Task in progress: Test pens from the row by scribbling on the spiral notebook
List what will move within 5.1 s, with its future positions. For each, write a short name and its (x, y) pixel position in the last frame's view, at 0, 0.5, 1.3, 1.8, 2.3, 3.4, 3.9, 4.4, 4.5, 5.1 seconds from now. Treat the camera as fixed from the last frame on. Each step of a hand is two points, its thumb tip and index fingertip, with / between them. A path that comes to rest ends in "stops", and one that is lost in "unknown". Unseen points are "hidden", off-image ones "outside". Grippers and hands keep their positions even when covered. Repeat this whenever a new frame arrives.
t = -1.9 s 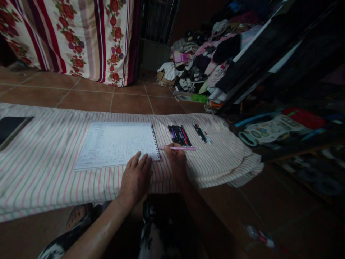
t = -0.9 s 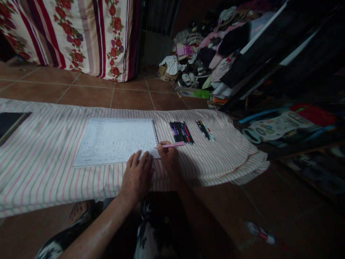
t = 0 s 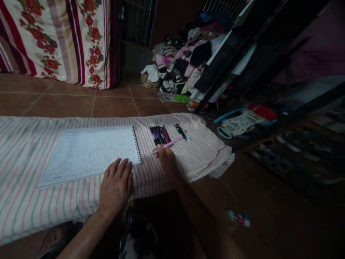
pink pen: (168, 145) (192, 134) (182, 130) (181, 130) (182, 129) (177, 130) stops
black pen: (182, 131) (182, 131) hidden hidden hidden (181, 130) (184, 132) (178, 130) (178, 130) (157, 149)
orange pen cap: hidden hidden hidden hidden hidden hidden hidden (175, 124) (177, 123) (150, 131)
left hand: (131, 174)/(132, 163) (131, 176)/(132, 163) (131, 176)/(133, 163) (130, 176)/(132, 163) (130, 176)/(132, 163) (131, 175)/(132, 162) (130, 176)/(132, 163) (130, 175)/(132, 163) (130, 175)/(132, 162) (127, 187)/(133, 177)
right hand: (159, 145)/(155, 152) (187, 138)/(188, 138) (183, 133)/(185, 131) (185, 134)/(184, 134) (184, 134)/(184, 132) (184, 135)/(184, 133) (184, 135)/(185, 133) (178, 133)/(177, 132) (178, 133)/(178, 133) (160, 152)/(159, 144)

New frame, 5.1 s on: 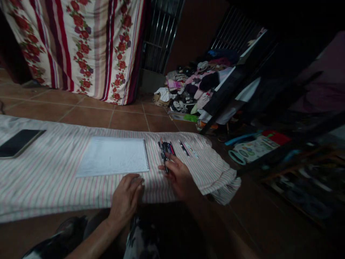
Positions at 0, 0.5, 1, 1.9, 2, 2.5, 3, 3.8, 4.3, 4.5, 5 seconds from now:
black pen: (164, 158) outside hidden hidden hidden hidden hidden hidden hidden hidden hidden
orange pen cap: (160, 145) outside hidden hidden hidden hidden hidden hidden hidden hidden hidden
left hand: (138, 185)/(143, 179) outside unknown
right hand: (166, 161)/(166, 155) outside unknown

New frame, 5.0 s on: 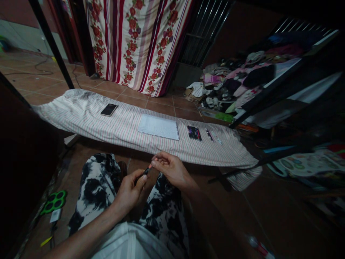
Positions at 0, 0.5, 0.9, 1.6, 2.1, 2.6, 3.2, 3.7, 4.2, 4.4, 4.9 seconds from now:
black pen: (144, 173) (144, 174) (142, 173) (144, 171) (142, 177) (144, 174) (146, 173) (146, 168) (146, 165) (147, 164) (147, 169)
orange pen cap: (151, 165) (151, 166) (159, 154) (166, 167) hidden hidden hidden hidden (162, 168) (165, 163) (157, 156)
left hand: (148, 176)/(149, 180) (147, 176)/(148, 181) (149, 175)/(149, 178) (150, 172)/(151, 173) (150, 168)/(150, 180) (152, 167)/(153, 162) (154, 166)/(151, 154) (152, 163)/(149, 149) (152, 164)/(150, 151) (152, 164)/(150, 153) (153, 166)/(152, 157)
right hand: (151, 163)/(152, 162) (152, 160)/(153, 162) (163, 151)/(161, 150) (161, 156)/(159, 159) (152, 166)/(145, 160) (156, 165)/(148, 161) (157, 163)/(149, 161) (155, 161)/(148, 161) (159, 155)/(158, 152) (163, 152)/(166, 153) (160, 150)/(157, 145)

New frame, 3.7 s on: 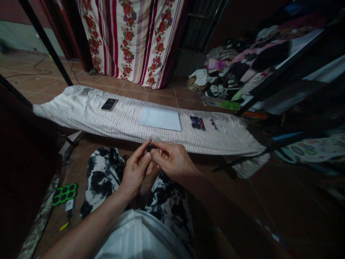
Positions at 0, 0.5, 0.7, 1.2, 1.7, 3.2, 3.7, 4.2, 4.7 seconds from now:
orange pen cap: hidden (162, 157) (165, 152) (157, 146) (156, 145) (156, 145) (156, 146) (155, 149) (156, 150)
left hand: (152, 153)/(149, 140) (152, 154)/(150, 141) (152, 154)/(150, 144) (153, 155)/(152, 147) (154, 156)/(153, 148) (152, 154)/(153, 147) (151, 157)/(153, 148) (153, 160)/(155, 149) (154, 162)/(154, 151)
right hand: (155, 150)/(148, 151) (158, 144)/(158, 142) (162, 141)/(165, 142) (159, 140)/(156, 135) (159, 140)/(160, 136) (160, 142)/(157, 139) (159, 144)/(155, 141) (159, 146)/(155, 143) (158, 148)/(154, 146)

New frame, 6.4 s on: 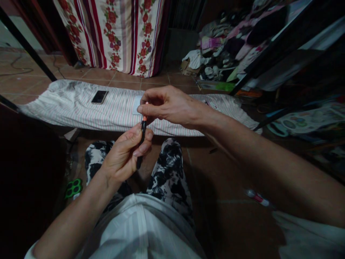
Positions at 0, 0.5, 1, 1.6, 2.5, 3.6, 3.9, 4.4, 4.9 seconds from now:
black pen: (142, 142) (142, 151) (145, 149) (147, 151) (144, 151) (138, 152) (140, 154) (142, 153) (134, 147)
orange pen cap: (145, 115) hidden hidden hidden (151, 144) (143, 140) (146, 144) (149, 146) (140, 134)
left hand: (149, 133)/(147, 132) (154, 145)/(156, 130) (151, 150)/(147, 129) (151, 155)/(153, 141) (149, 150)/(144, 139) (142, 150)/(144, 146) (145, 153)/(147, 149) (145, 154)/(141, 144) (138, 146)/(139, 139)
right hand: (138, 111)/(140, 116) (154, 134)/(151, 139) (149, 136)/(161, 143) (139, 132)/(158, 147) (154, 140)/(149, 143) (153, 137)/(147, 140) (153, 139)/(149, 144) (146, 135)/(160, 142) (142, 132)/(139, 129)

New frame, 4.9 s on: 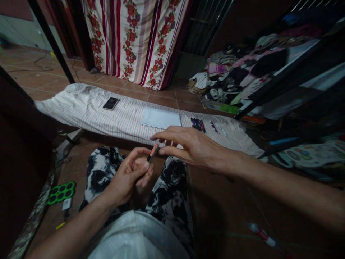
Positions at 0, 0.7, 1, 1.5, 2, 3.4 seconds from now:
black pen: (148, 162) (154, 166) (155, 165) (147, 164) (152, 165) (169, 148)
orange pen cap: (154, 150) (160, 159) (160, 158) (155, 145) (159, 145) (178, 133)
left hand: (152, 162)/(152, 154) (161, 168)/(156, 154) (161, 166)/(157, 155) (153, 156)/(156, 150) (160, 157)/(162, 148) (166, 162)/(173, 158)
right hand: (159, 149)/(155, 145) (162, 155)/(167, 156) (159, 150)/(170, 156) (155, 140)/(149, 141) (157, 139)/(157, 146) (177, 130)/(176, 136)

